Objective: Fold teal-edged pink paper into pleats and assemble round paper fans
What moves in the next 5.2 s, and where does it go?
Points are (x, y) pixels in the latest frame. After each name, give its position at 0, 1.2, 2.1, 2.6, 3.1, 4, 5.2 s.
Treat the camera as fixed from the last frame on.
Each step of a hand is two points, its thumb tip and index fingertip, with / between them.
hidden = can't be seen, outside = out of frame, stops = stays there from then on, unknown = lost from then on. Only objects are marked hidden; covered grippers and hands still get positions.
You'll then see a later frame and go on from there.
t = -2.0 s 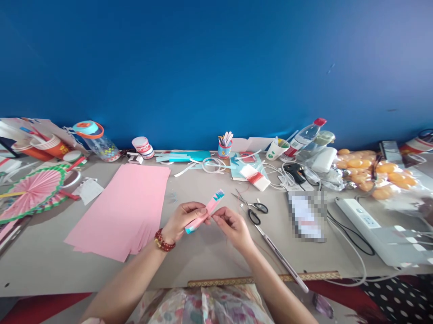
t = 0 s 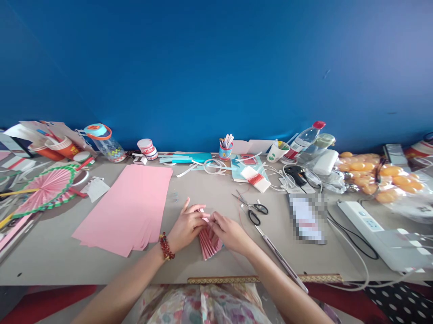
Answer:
pleated pink paper with teal edges: (208, 236) (208, 232) (211, 217) (213, 215) (209, 214) (207, 215) (202, 217)
left hand: (206, 224)/(211, 227) (203, 224)/(206, 226) (202, 222)/(201, 213) (202, 218)/(203, 223) (209, 215)/(207, 221) (207, 216)/(207, 219) (203, 223)/(211, 207)
right hand: (211, 222)/(214, 227) (212, 230)/(210, 227) (214, 217)/(217, 223) (217, 215)/(218, 219) (213, 217)/(213, 221) (212, 220)/(211, 223) (215, 216)/(214, 219)

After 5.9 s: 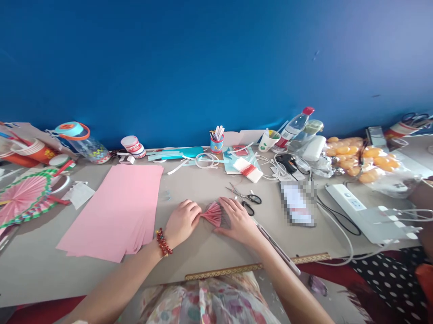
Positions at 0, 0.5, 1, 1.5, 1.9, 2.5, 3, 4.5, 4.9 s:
pleated pink paper with teal edges: (210, 214) (210, 215) (211, 215) (206, 216) (203, 213) (189, 198) (179, 192) (206, 218) (209, 224)
thin red thread: hidden hidden hidden hidden hidden hidden (235, 216) (240, 245) (233, 228)
left hand: (199, 213)/(200, 218) (201, 214)/(202, 217) (201, 216)/(203, 218) (201, 216)/(203, 218) (200, 215)/(201, 217) (187, 199)/(187, 203) (177, 195)/(177, 198) (195, 214)/(193, 222) (199, 221)/(200, 228)
right hand: (215, 229)/(218, 201) (215, 230)/(217, 203) (215, 226)/(217, 203) (209, 221)/(205, 211) (208, 213)/(207, 216) (202, 207)/(196, 201) (196, 213)/(195, 215) (212, 205)/(212, 211) (206, 200)/(207, 202)

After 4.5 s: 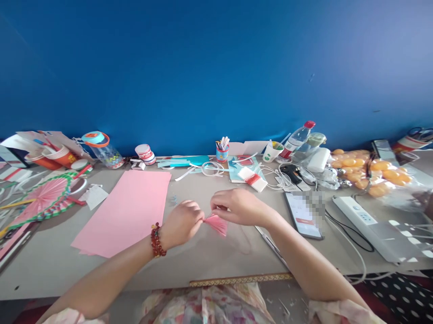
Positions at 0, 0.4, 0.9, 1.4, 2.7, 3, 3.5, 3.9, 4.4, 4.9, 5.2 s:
pleated pink paper with teal edges: (212, 222) (215, 227) (189, 201) (201, 207) (187, 195) (203, 198) (205, 202) (207, 201) (209, 209) (209, 212) (208, 213)
thin red thread: (244, 241) (237, 229) (222, 228) (215, 230) stops
left hand: (201, 218)/(199, 226) (205, 223)/(206, 231) (188, 203)/(188, 206) (201, 208)/(200, 213) (186, 194)/(185, 199) (202, 197)/(200, 202) (204, 198)/(203, 206) (206, 197)/(206, 205) (208, 199)/(209, 206) (207, 201)/(208, 208) (207, 203)/(207, 210)
right hand: (217, 209)/(218, 215) (212, 205)/(212, 207) (224, 214)/(223, 216) (203, 211)/(197, 200) (230, 191)/(227, 185) (206, 198)/(206, 196) (208, 199)/(209, 199) (210, 200)/(209, 199) (214, 204)/(211, 204) (213, 205)/(213, 207) (214, 207)/(211, 208)

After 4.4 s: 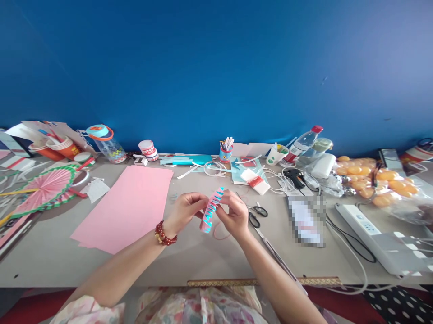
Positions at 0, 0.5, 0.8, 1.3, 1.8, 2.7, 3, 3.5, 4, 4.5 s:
pleated pink paper with teal edges: (211, 210) (211, 212) (210, 213) (208, 216) (207, 217) (209, 217) (208, 217) (204, 222) (204, 223) (211, 213)
left hand: (211, 199)/(212, 206) (210, 201)/(210, 209) (209, 203)/(209, 210) (210, 204)/(210, 212) (211, 207)/(210, 211) (211, 210)/(209, 216) (211, 209)/(209, 216) (210, 211)/(207, 218) (211, 213)/(209, 216) (206, 207)/(209, 214)
right hand: (217, 205)/(214, 205) (216, 206)/(216, 207) (217, 207)/(214, 208) (217, 210)/(213, 212) (217, 210)/(212, 212) (215, 212)/(213, 212) (215, 212)/(211, 211) (216, 216)/(209, 217) (217, 217)/(209, 218) (214, 208)/(215, 208)

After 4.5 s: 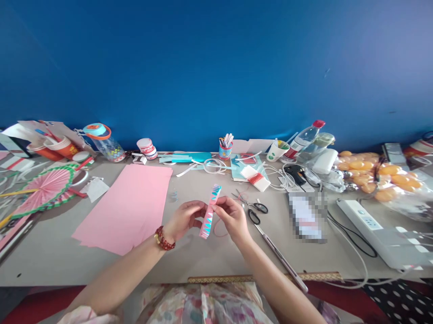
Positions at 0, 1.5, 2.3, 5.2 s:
pleated pink paper with teal edges: (210, 211) (210, 227) (200, 209) (202, 218)
left hand: (206, 205)/(209, 212) (202, 223)/(209, 222) (202, 216)/(203, 213) (206, 219)/(205, 222)
right hand: (214, 206)/(214, 205) (214, 222)/(213, 220) (209, 218)/(209, 214) (213, 223)/(211, 226)

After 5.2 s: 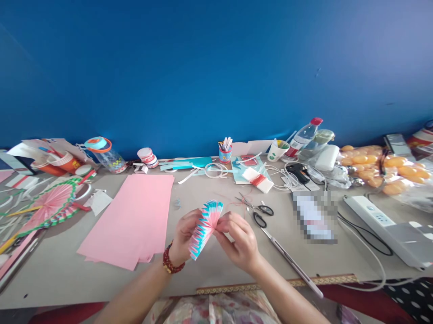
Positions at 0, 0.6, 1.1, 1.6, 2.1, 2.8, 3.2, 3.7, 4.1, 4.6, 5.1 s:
pleated pink paper with teal edges: (206, 227) (208, 225) (208, 226) (207, 226) (212, 227) (211, 226) (217, 227) (219, 228) (221, 228) (223, 229) (224, 232)
left hand: (210, 227)/(210, 230) (210, 228)/(213, 226) (210, 227)/(210, 231) (209, 226)/(211, 228) (205, 220)/(213, 216) (207, 221)/(218, 221) (215, 225)/(217, 216) (218, 228)/(217, 217) (217, 227)/(214, 214) (218, 230)/(218, 218) (221, 233)/(220, 223)
right hand: (218, 231)/(216, 235) (218, 228)/(217, 232) (219, 230)/(214, 230) (219, 228)/(214, 230) (222, 227)/(217, 228) (222, 228)/(217, 226) (223, 241)/(219, 222) (232, 236)/(222, 223) (230, 244)/(220, 224) (232, 231)/(223, 228) (222, 225)/(224, 229)

